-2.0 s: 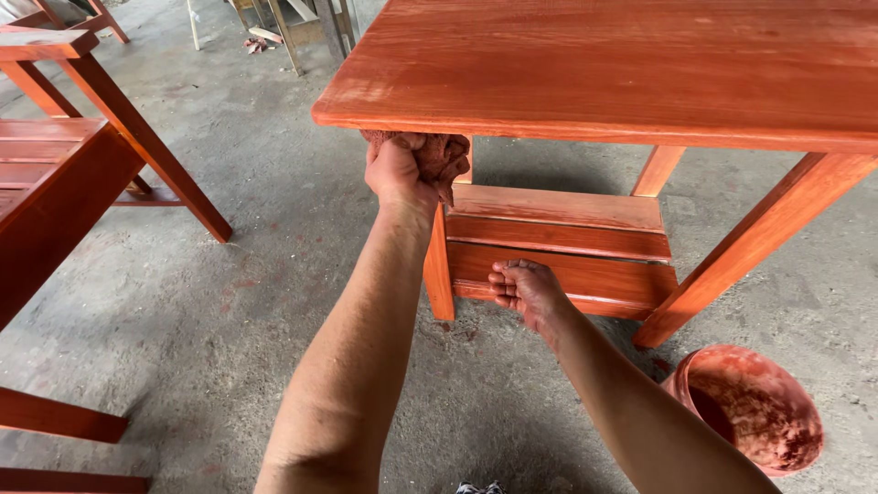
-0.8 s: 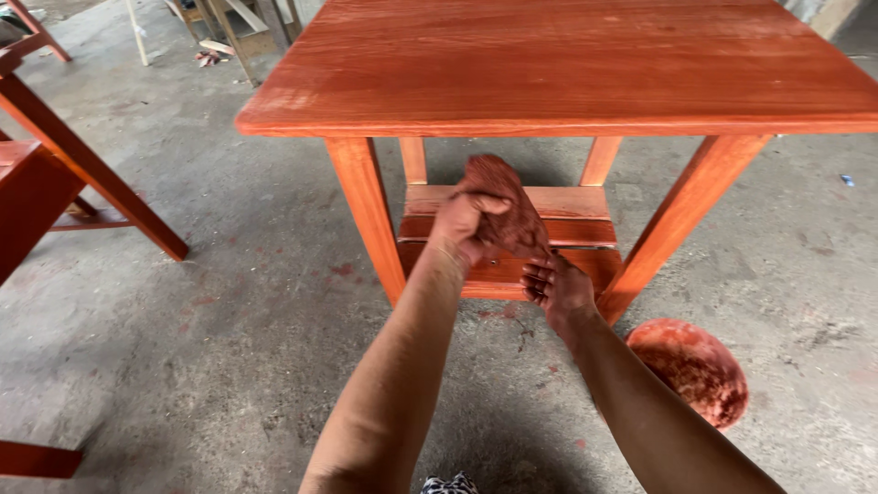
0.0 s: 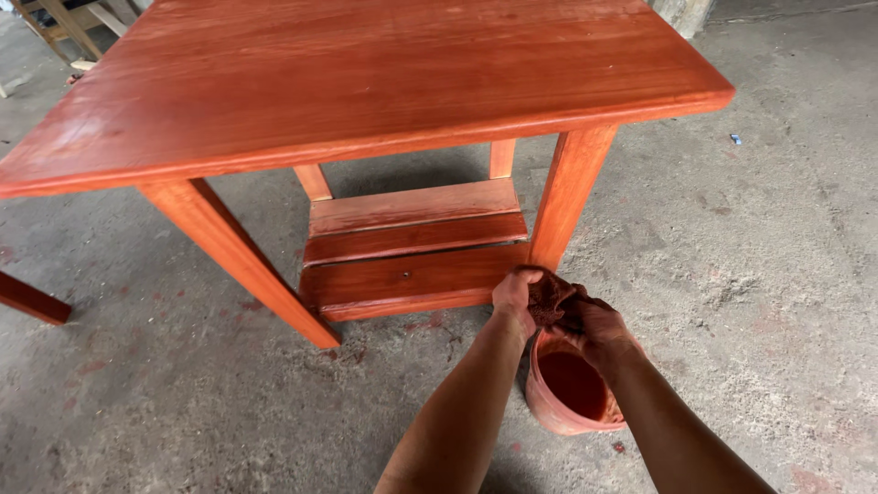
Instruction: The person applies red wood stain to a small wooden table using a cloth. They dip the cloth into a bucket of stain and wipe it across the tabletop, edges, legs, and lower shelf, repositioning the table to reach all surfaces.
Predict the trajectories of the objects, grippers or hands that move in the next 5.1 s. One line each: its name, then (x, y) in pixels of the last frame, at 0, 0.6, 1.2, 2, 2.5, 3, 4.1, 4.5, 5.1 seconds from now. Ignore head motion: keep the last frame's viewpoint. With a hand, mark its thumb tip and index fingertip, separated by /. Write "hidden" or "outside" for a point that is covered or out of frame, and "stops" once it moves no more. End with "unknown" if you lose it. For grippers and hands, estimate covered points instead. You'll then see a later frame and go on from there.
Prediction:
red-stained cloth rag: (557, 305) (552, 329) (557, 348) (562, 278) (579, 196) (585, 166) (602, 375) hidden hidden
left hand: (540, 272)/(541, 269) (536, 313)/(533, 317) (536, 332)/(546, 329) (519, 268)/(531, 272) (527, 195)/(538, 195) (544, 155)/(549, 138) (552, 307)/(552, 304) (283, 264)/(285, 264) (152, 131)/(183, 121)
right hand: (571, 294)/(563, 289) (572, 318)/(576, 309) (562, 319)/(567, 324) (603, 252)/(590, 256) (652, 176)/(629, 164) (678, 130)/(658, 104) (577, 308)/(588, 324) (502, 221)/(502, 207) (438, 228)/(423, 210)

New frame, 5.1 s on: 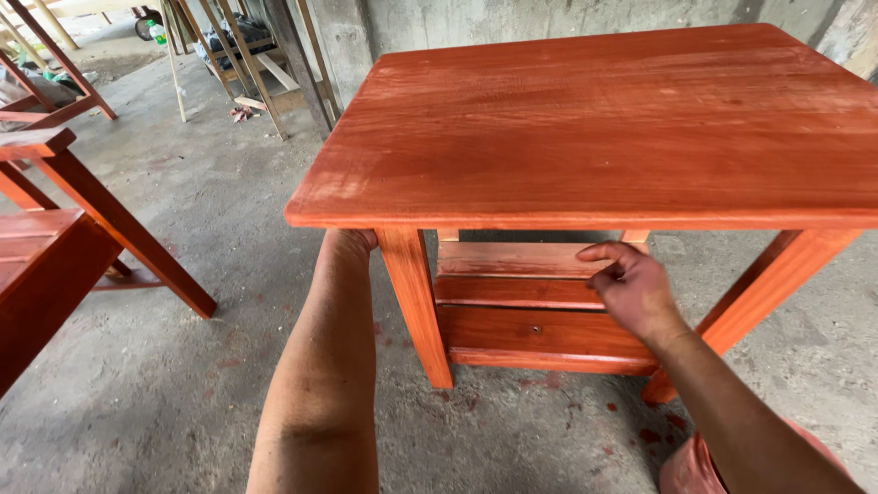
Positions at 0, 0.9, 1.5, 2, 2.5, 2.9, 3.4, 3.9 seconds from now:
small red wooden table: (576, 192) (554, 199) (566, 190) (555, 179) (557, 162) (559, 163) (566, 144) (569, 134)
left hand: (359, 157)/(381, 151) (328, 162)/(358, 148) (328, 148)/(362, 132) (338, 143)/(376, 123) (497, 157)/(538, 134) (484, 154)/(527, 139) (394, 118)/(421, 104) (397, 119)/(436, 99)
right hand: (595, 282)/(582, 262) (636, 210)/(679, 152) (615, 125)/(644, 93) (612, 108)/(629, 90) (742, 38)/(759, 33) (745, 65)/(758, 47) (554, 186)/(589, 140) (538, 200)/(564, 154)

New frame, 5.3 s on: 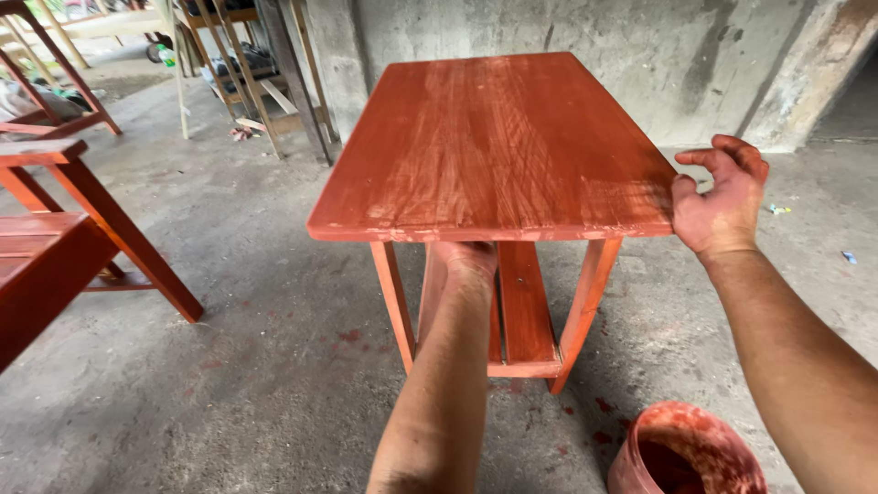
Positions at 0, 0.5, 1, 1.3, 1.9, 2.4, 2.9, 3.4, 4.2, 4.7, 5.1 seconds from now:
red-stained cloth rag: hidden hidden hidden outside outside outside outside (712, 446) (721, 457) (746, 431) (710, 456)
small red wooden table: (491, 192) (489, 195) (507, 217) stops
left hand: (419, 206)/(451, 174) (404, 200)/(439, 158) (430, 215)/(467, 189) (470, 259)/(504, 257) (598, 345)/(610, 359) (612, 358)/(621, 370) (594, 368)/(604, 379) (645, 366)/(655, 378) (738, 476)/(713, 421) (708, 464)/(686, 417) (706, 460)/(686, 433)
right hand: (685, 181)/(681, 170) (683, 177)/(689, 161) (748, 178)/(752, 170) (720, 307)/(709, 305) outside outside (652, 470)/(644, 479) (715, 411)/(720, 403) (725, 421)/(718, 420) (801, 413)/(789, 414) (710, 423)/(710, 442)

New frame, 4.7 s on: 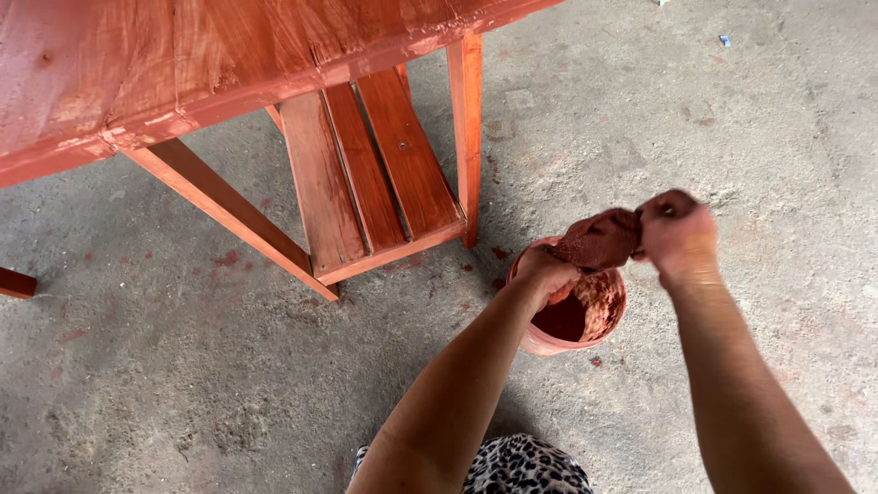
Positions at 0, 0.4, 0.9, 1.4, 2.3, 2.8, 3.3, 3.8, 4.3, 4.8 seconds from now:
red-stained cloth rag: (598, 242) (574, 272) (567, 278) (570, 278) (564, 295) (558, 307) (561, 309) (561, 250) (444, 204) (377, 217)
left hand: (579, 277)/(563, 241) (576, 275)/(561, 255) (556, 290)/(557, 260) (577, 258)/(544, 243) (545, 266)/(539, 257) (539, 278)/(541, 278) (551, 278)/(545, 283) (566, 240)/(551, 221) (438, 156)/(447, 168) (370, 178)/(379, 173)
right hand: (647, 210)/(639, 214) (580, 241)/(584, 257) (573, 250)/(550, 258) (578, 256)/(560, 266) (565, 261)/(564, 269) (571, 270)/(572, 261) (573, 272)/(568, 273) (585, 234)/(566, 231) (472, 195)/(463, 189) (420, 199)/(432, 206)

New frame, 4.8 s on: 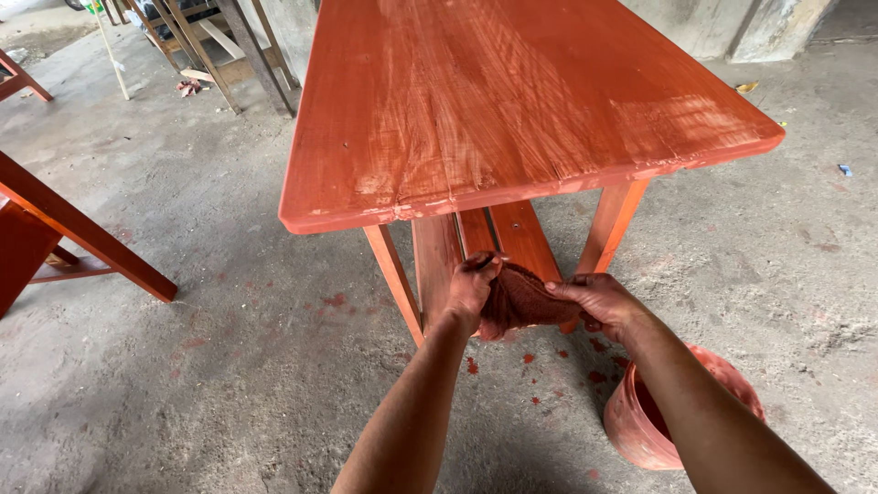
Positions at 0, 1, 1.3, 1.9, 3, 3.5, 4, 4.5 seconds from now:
red-stained cloth rag: (521, 299) (482, 281) (483, 282) (528, 255) (548, 244) (471, 257) (452, 266) (434, 298)
left hand: (501, 259)/(507, 255) (461, 257)/(467, 254) (470, 259)/(476, 254) (500, 225)/(510, 228) (536, 198)/(537, 197) (444, 212)/(462, 215) (429, 227)/(453, 228) (406, 242)/(428, 246)
right hand: (547, 285)/(552, 292) (545, 252)/(540, 263) (545, 278)/(550, 268) (597, 191)/(595, 195) (660, 133)/(644, 120) (561, 161)/(555, 167) (533, 172)/(534, 171) (419, 212)/(424, 208)

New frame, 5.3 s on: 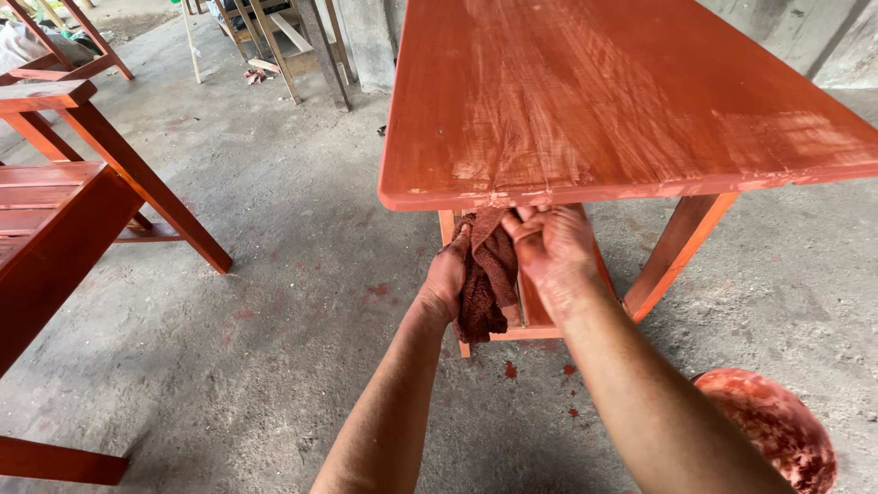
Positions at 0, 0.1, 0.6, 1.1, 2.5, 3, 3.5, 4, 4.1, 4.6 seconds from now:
red-stained cloth rag: (488, 274) (487, 284) (480, 295) (507, 271) (531, 250) (505, 245) (499, 242) (520, 209) (519, 208) (516, 200)
left hand: (466, 227)/(496, 232) (466, 236)/(492, 237) (460, 245)/(482, 245) (483, 220)/(509, 229) (503, 207)/(521, 204) (461, 189)/(482, 188) (472, 178)/(479, 176) (479, 160)/(493, 167) (473, 160)/(484, 164) (459, 150)/(489, 141)
right hand: (547, 184)/(551, 201) (543, 189)/(533, 205) (456, 200)/(450, 189) (550, 181)/(552, 187) (630, 164)/(620, 166) (601, 167)/(588, 174) (586, 158)/(586, 158) (600, 144)/(592, 149) (613, 144)/(600, 154) (640, 141)/(611, 155)

